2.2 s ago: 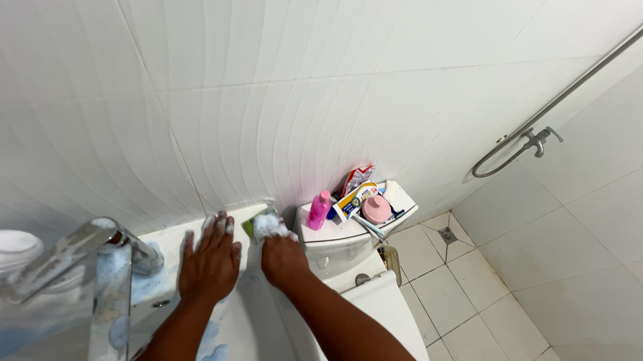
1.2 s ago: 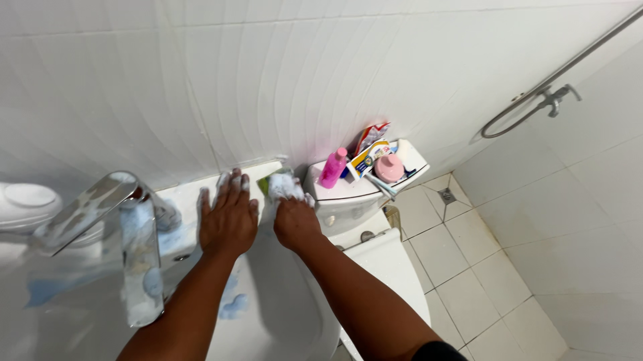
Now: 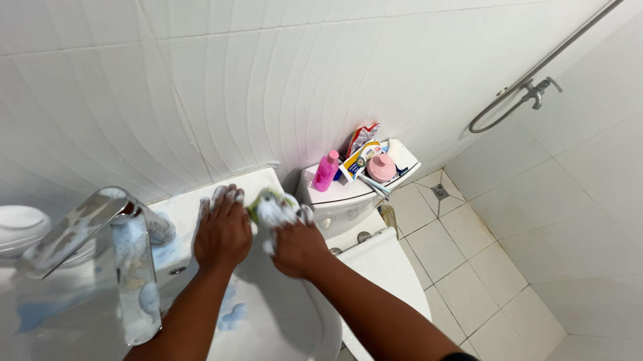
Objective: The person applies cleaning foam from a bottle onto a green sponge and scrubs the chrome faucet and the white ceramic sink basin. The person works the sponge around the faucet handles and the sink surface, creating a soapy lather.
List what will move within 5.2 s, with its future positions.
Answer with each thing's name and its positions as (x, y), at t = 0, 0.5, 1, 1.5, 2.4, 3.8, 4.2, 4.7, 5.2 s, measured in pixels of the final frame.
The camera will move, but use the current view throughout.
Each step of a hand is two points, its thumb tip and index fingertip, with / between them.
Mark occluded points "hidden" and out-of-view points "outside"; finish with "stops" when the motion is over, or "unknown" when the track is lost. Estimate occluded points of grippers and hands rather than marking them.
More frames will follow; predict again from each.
green soapy sponge: (269, 208) (262, 215) (251, 215) (253, 200) (231, 209) (284, 228) (289, 229) (288, 230) (272, 191)
left hand: (245, 211)/(239, 191) (217, 227)/(210, 208) (204, 245)/(197, 222) (205, 238)/(197, 215) (212, 230)/(204, 212) (253, 219)/(244, 195) (257, 214)/(245, 189) stops
right hand: (273, 248)/(281, 232) (268, 258)/(272, 241) (267, 247)/(274, 235) (244, 240)/(253, 224) (245, 246)/(251, 232) (287, 268)/(294, 256) (299, 265)/(296, 254) (299, 268)/(297, 255) (280, 228)/(279, 212)

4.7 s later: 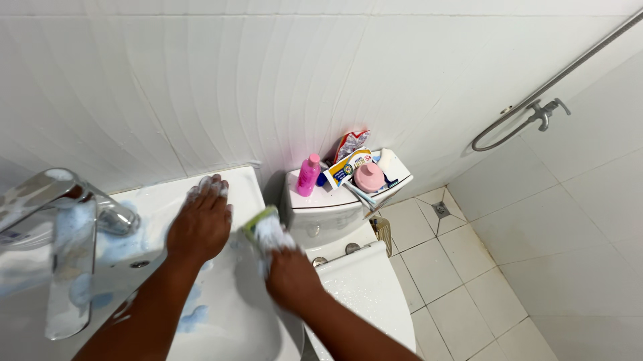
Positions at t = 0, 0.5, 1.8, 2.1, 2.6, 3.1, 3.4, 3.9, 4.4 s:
green soapy sponge: (264, 228) (251, 187) (253, 195) (264, 212) (249, 175) (262, 218) (249, 176) (285, 277) (276, 254)
right hand: (272, 267)/(273, 254) (257, 225)/(258, 209) (256, 230)/(259, 219) (267, 253)/(271, 233) (254, 202)/(255, 194) (273, 246)/(271, 243) (258, 201)/(257, 203) (295, 319)/(291, 306) (286, 286)/(283, 284)

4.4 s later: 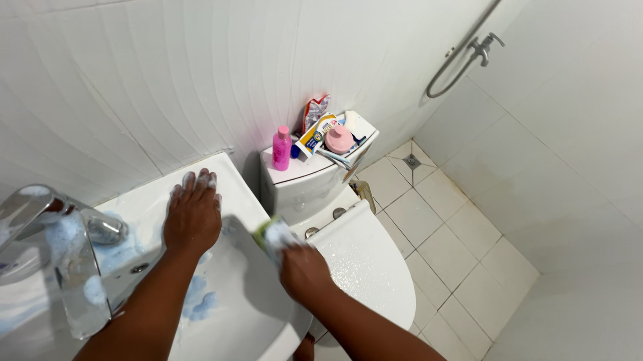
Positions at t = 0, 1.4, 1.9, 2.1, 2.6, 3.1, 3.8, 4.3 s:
green soapy sponge: (271, 236) (275, 244) (255, 213) (273, 239) (255, 216) (255, 218) (230, 177) (289, 267)
left hand: (219, 198)/(212, 175) (219, 198)/(215, 175) (219, 197)/(216, 174) (219, 197)/(215, 174) (216, 196)/(209, 174) (203, 191)/(193, 167) (204, 196)/(196, 174) (215, 199)/(209, 179)
right hand: (287, 261)/(284, 261) (288, 278)/(285, 267) (269, 241)/(266, 244) (288, 274)/(283, 266) (266, 240)/(267, 246) (257, 260)/(262, 247) (240, 212)/(238, 198) (295, 304)/(299, 292)

